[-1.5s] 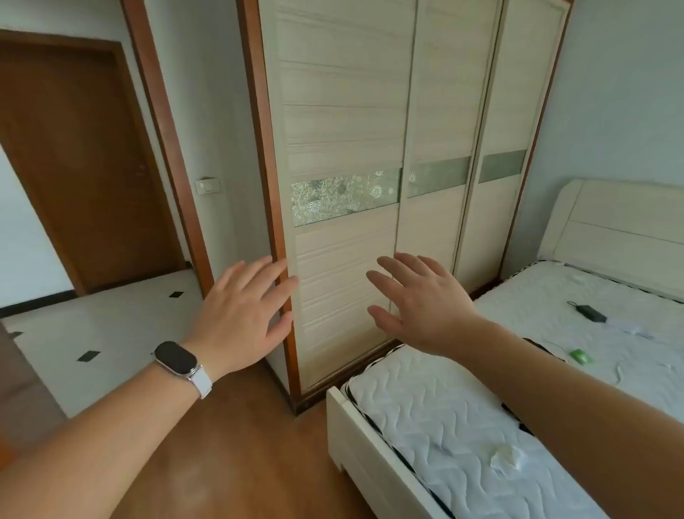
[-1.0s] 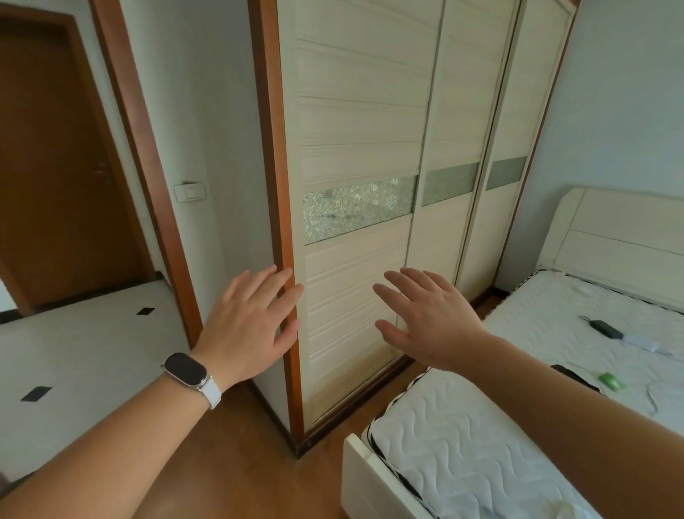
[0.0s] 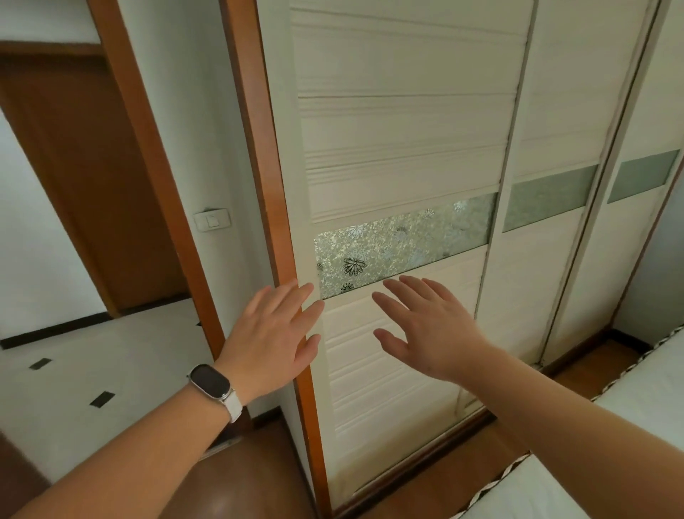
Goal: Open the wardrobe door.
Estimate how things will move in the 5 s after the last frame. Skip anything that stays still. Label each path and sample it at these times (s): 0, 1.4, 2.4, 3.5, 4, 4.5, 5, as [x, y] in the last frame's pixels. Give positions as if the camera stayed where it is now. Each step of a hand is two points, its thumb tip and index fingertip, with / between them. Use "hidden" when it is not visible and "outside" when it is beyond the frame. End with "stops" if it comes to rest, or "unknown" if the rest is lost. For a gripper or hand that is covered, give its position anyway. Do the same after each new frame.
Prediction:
cream sliding wardrobe door with patterned glass strip: [411, 242] [413, 234] [451, 223] [507, 206] [517, 199] [528, 197] [539, 193]
left hand: [314, 337]/[314, 305] [311, 214]/[310, 197] [371, 209]/[371, 197] [442, 200]/[447, 187] [457, 196]/[461, 185] [473, 195]/[476, 184] [484, 192]/[486, 184]
right hand: [380, 330]/[384, 298] [322, 214]/[333, 189] [378, 202]/[388, 174] [451, 186]/[461, 167] [466, 181]/[477, 161] [482, 180]/[493, 161] [492, 177]/[503, 159]

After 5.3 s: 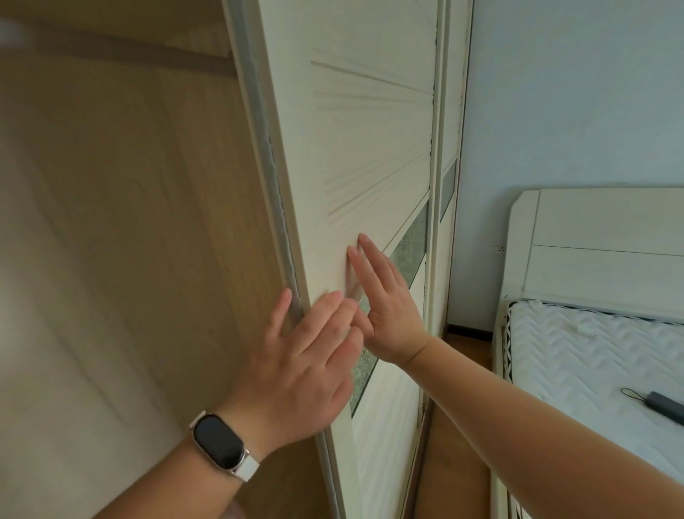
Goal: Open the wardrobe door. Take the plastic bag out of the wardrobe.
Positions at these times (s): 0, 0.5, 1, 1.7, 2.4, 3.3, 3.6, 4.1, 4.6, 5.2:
cream sliding wardrobe door with patterned glass strip: [406, 260] outside stops
left hand: [342, 355]/[345, 327] [276, 481]/[282, 430] outside outside outside outside outside outside outside outside
right hand: [344, 288]/[352, 245] [341, 444]/[340, 385] outside outside outside outside outside outside outside outside

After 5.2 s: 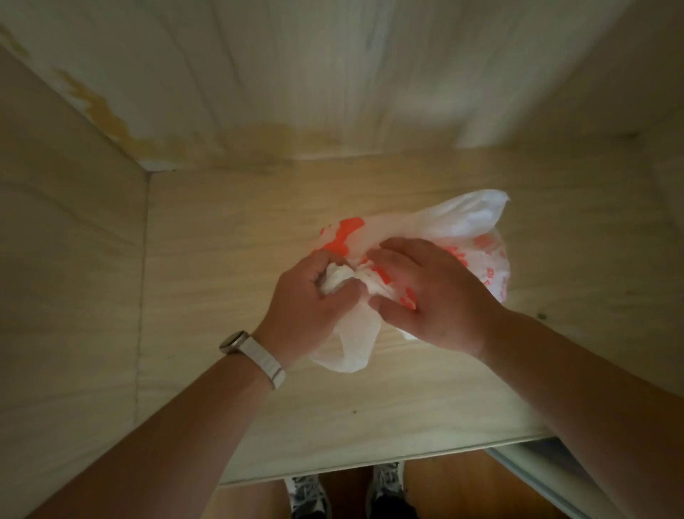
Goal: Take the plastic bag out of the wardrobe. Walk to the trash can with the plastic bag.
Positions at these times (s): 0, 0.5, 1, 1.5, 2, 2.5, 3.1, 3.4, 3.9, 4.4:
white plastic bag with red print: [406, 257] [414, 235] hidden hidden hidden hidden hidden hidden hidden hidden
right hand: [372, 300]/[370, 256] [365, 405]/[412, 184] unknown

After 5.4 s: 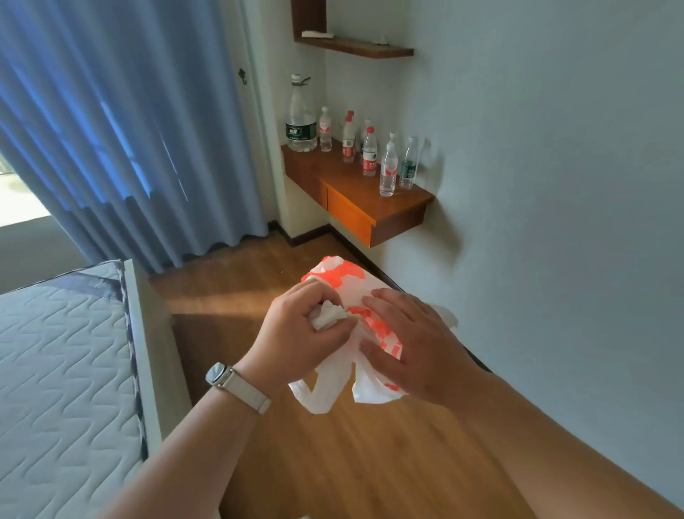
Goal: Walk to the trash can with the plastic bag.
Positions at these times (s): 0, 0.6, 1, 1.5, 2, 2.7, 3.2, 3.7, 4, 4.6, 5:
white plastic bag with red print: [355, 319] [208, 239] [204, 190] [217, 150] [183, 132] [113, 122] [95, 109] [52, 111] [6, 114] outside outside
left hand: [355, 317]/[347, 308] [207, 237]/[196, 226] [203, 181]/[194, 176] [214, 146]/[210, 135] [180, 129]/[175, 121] [107, 117]/[102, 111] [91, 101]/[86, 104] [50, 103]/[45, 105] [2, 107]/outside outside outside
right hand: [358, 342]/[363, 304] [213, 254]/[217, 229] [211, 205]/[208, 186] [222, 158]/[216, 148] [189, 139]/[186, 133] [122, 129]/[115, 124] [104, 117]/[91, 108] [63, 117]/[50, 114] [17, 117]/[4, 117] outside outside

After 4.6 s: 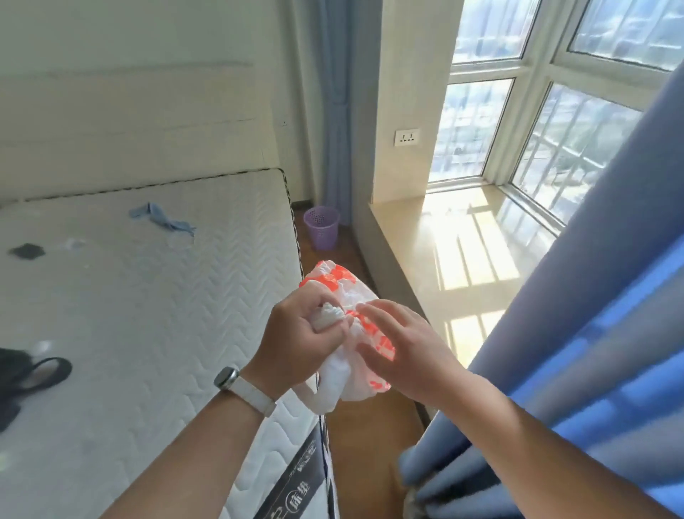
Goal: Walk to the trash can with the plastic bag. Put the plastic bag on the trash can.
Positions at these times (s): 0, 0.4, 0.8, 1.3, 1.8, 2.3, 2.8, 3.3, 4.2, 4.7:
white plastic bag with red print: [345, 324] [374, 254] [366, 216] [324, 161] [310, 139] [319, 108] [313, 108] [301, 117] [315, 187] [321, 210]
left hand: [347, 318]/[338, 313] [379, 237]/[367, 238] [368, 200]/[358, 203] [321, 150]/[316, 150] [307, 127]/[302, 130] [319, 99]/[315, 100] [310, 101]/[307, 101] [299, 108]/[298, 111] [316, 179]/[315, 178] [324, 200]/[323, 200]
right hand: [357, 342]/[357, 307] [382, 264]/[379, 240] [376, 228]/[373, 207] [333, 169]/[333, 160] [318, 150]/[315, 141] [324, 118]/[321, 112] [318, 114]/[315, 111] [307, 125]/[305, 122] [319, 189]/[319, 187] [325, 208]/[325, 208]

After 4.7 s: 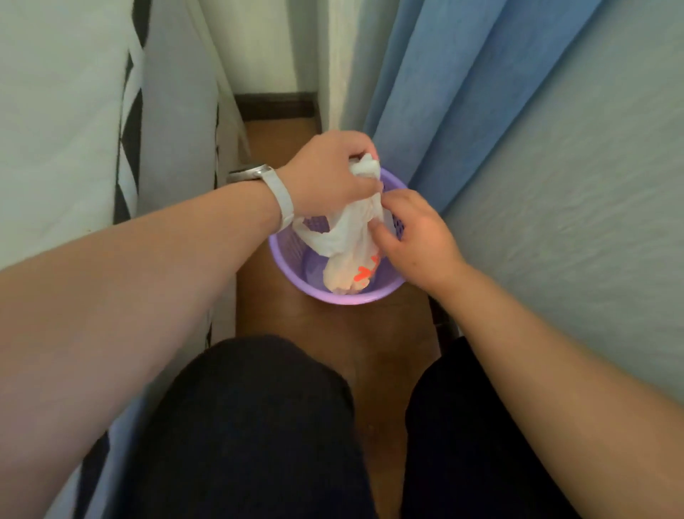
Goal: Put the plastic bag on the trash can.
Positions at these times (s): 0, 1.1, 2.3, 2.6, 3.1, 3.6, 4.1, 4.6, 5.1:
white plastic bag with red print: [353, 230] [371, 224] [383, 226] [369, 219] [374, 217] [374, 229] [361, 209] [351, 209] [354, 226]
left hand: [377, 186]/[373, 178] [357, 180]/[353, 192] [343, 179]/[333, 173] [371, 174]/[352, 185] [312, 129]/[305, 137] [389, 242]/[391, 236] [342, 211]/[337, 146] [312, 207]/[315, 163] [328, 249]/[329, 206]
right hand: [373, 221]/[372, 208] [443, 224]/[446, 211] [462, 218]/[470, 212] [398, 197]/[396, 184] [412, 241]/[418, 246] [408, 251]/[401, 249] [378, 251]/[393, 194] [382, 235]/[401, 178] [384, 259]/[396, 225]

